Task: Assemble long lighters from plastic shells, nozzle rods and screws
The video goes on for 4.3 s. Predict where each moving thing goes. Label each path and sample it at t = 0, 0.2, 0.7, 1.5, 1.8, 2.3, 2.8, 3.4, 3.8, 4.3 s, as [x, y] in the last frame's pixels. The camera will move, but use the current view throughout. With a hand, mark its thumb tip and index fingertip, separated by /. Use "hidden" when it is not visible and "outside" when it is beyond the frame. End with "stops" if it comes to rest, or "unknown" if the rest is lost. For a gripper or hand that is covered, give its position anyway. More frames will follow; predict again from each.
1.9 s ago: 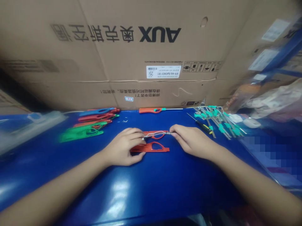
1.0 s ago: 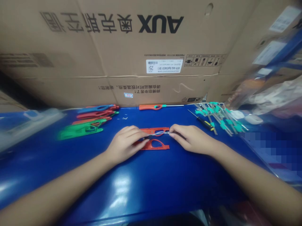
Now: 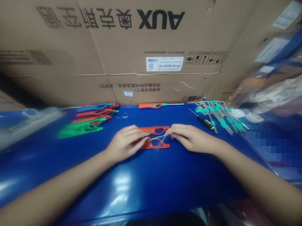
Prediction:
metal nozzle rod with wires and teal collar: [166, 136] [167, 136] [167, 143] [167, 144] [167, 143] [168, 142] [168, 143] [168, 137] [167, 139] [166, 139]
left hand: [146, 140]/[151, 136] [145, 139]/[151, 135] [146, 143]/[150, 142] [146, 144]/[153, 143] [146, 143]/[151, 143] [146, 146]/[151, 144] [147, 146]/[153, 143] stops
right hand: [174, 136]/[165, 137] [174, 137]/[165, 139] [173, 144]/[166, 147] [173, 145]/[169, 146] [174, 145]/[169, 146] [174, 144]/[171, 144] [173, 143]/[171, 145] [173, 134]/[172, 139] [171, 140]/[168, 139] [169, 139]/[169, 139]

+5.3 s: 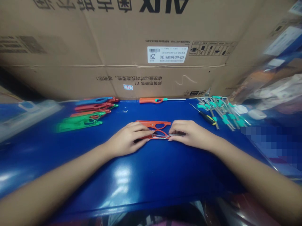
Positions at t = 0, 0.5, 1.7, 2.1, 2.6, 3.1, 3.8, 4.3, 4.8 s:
red lighter shell half: [154, 136] [155, 136] [153, 139] [153, 141] [153, 142] [158, 140] stops
metal nozzle rod with wires and teal collar: [168, 136] [168, 136] [170, 139] [171, 141] [170, 144] [171, 144] [166, 143] stops
left hand: [148, 140]/[156, 134] [148, 140]/[156, 135] [151, 143]/[160, 135] [155, 145]/[161, 136] [157, 148]/[163, 139] [154, 146]/[163, 144] stops
right hand: [169, 139]/[171, 138] [172, 136]/[171, 139] [171, 137]/[175, 140] [168, 135]/[168, 137] [164, 138]/[164, 141] [171, 155]/[172, 150] [168, 142]/[170, 145] [169, 141]/[170, 143] [169, 142]/[166, 145]

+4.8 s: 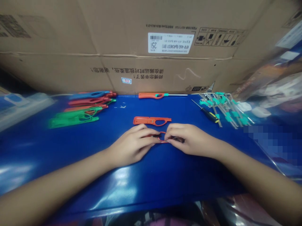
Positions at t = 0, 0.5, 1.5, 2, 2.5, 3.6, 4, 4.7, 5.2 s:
metal nozzle rod with wires and teal collar: [167, 141] [167, 142] [168, 142] [170, 142] [171, 140] [189, 140] stops
teal plastic trigger: hidden hidden hidden hidden hidden [207, 105] [193, 105] [178, 120] [178, 119]
left hand: [152, 144]/[163, 143] [153, 144]/[163, 142] [153, 143]/[161, 142] [153, 144]/[164, 142] [152, 143]/[162, 142] [150, 146]/[160, 146] [148, 143]/[159, 142] [148, 138]/[157, 136] [148, 138]/[158, 136]
right hand: [169, 140]/[167, 143] [170, 141]/[165, 143] [172, 142]/[168, 145] [171, 144]/[164, 144] [171, 139]/[163, 138] [205, 107]/[202, 105] [191, 107]/[190, 104] [183, 118]/[178, 120] [181, 113]/[182, 113]

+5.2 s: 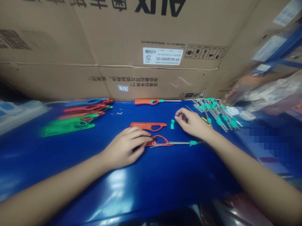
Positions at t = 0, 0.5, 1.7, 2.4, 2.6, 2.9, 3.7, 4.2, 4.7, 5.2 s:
red lighter shell half: [153, 143] [153, 142] [147, 145] [147, 145] [147, 145] [148, 145] [147, 145] [147, 145] [147, 145] [149, 141]
teal plastic trigger: [173, 124] [172, 122] [158, 142] [158, 143] [157, 143] [157, 142] [157, 143] [157, 142] [157, 143] [159, 145]
left hand: [144, 143]/[154, 141] [144, 144]/[154, 142] [150, 147]/[156, 140] [150, 147]/[155, 142] [150, 147]/[155, 142] [150, 148]/[154, 143] [150, 146]/[154, 142] [151, 146]/[155, 142] [150, 147]/[155, 141] [149, 149]/[163, 142]
right hand: [175, 118]/[176, 118] [173, 121]/[172, 121] [164, 144]/[166, 146] [164, 145]/[168, 148] [164, 146]/[168, 148] [164, 145]/[168, 147] [165, 146]/[168, 148] [165, 145]/[168, 147] [166, 145]/[167, 149] [163, 144]/[164, 147]

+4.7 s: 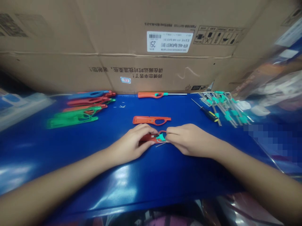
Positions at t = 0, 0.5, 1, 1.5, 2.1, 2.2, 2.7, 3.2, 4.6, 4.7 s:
red lighter shell half: [151, 139] [153, 135] stops
left hand: [154, 141]/[159, 135] [153, 143]/[167, 136] [153, 143]/[164, 138] [152, 144]/[162, 144] [152, 143]/[162, 143] [152, 143]/[163, 142] [152, 142]/[161, 142] [151, 143]/[162, 141] stops
right hand: [170, 140]/[171, 143] [167, 138]/[169, 142] [170, 146]/[167, 144] [169, 149]/[170, 147] [172, 145]/[171, 146] [172, 144]/[172, 145] [175, 144]/[171, 144] [175, 144]/[170, 144] [174, 142]/[163, 139] [174, 142]/[162, 139]

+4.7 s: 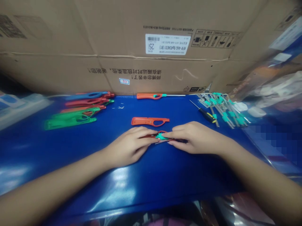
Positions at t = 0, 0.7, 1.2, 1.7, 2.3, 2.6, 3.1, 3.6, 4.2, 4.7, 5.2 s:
metal nozzle rod with wires and teal collar: hidden hidden [193, 137] [193, 138] [195, 137] [207, 134] stops
clear gas cartridge: hidden hidden hidden hidden [204, 104] [184, 100] [149, 128] [143, 128] [150, 130] [152, 137] [148, 136]
left hand: [149, 144]/[162, 142] [149, 145]/[160, 141] [149, 143]/[158, 139] [147, 143]/[156, 138] [148, 144]/[158, 139] [153, 137]/[155, 124] [153, 133]/[157, 128] [150, 132]/[152, 128] [149, 134]/[157, 129] [152, 137]/[155, 139] [153, 140]/[154, 138]
right hand: [172, 143]/[161, 140] [170, 145]/[160, 141] [205, 103]/[202, 99] [206, 106]/[206, 100] [202, 106]/[203, 106] [185, 104]/[185, 103] [158, 137]/[157, 135] [166, 146]/[165, 147] [162, 140]/[161, 142] [161, 140]/[162, 140] [161, 138]/[162, 139]

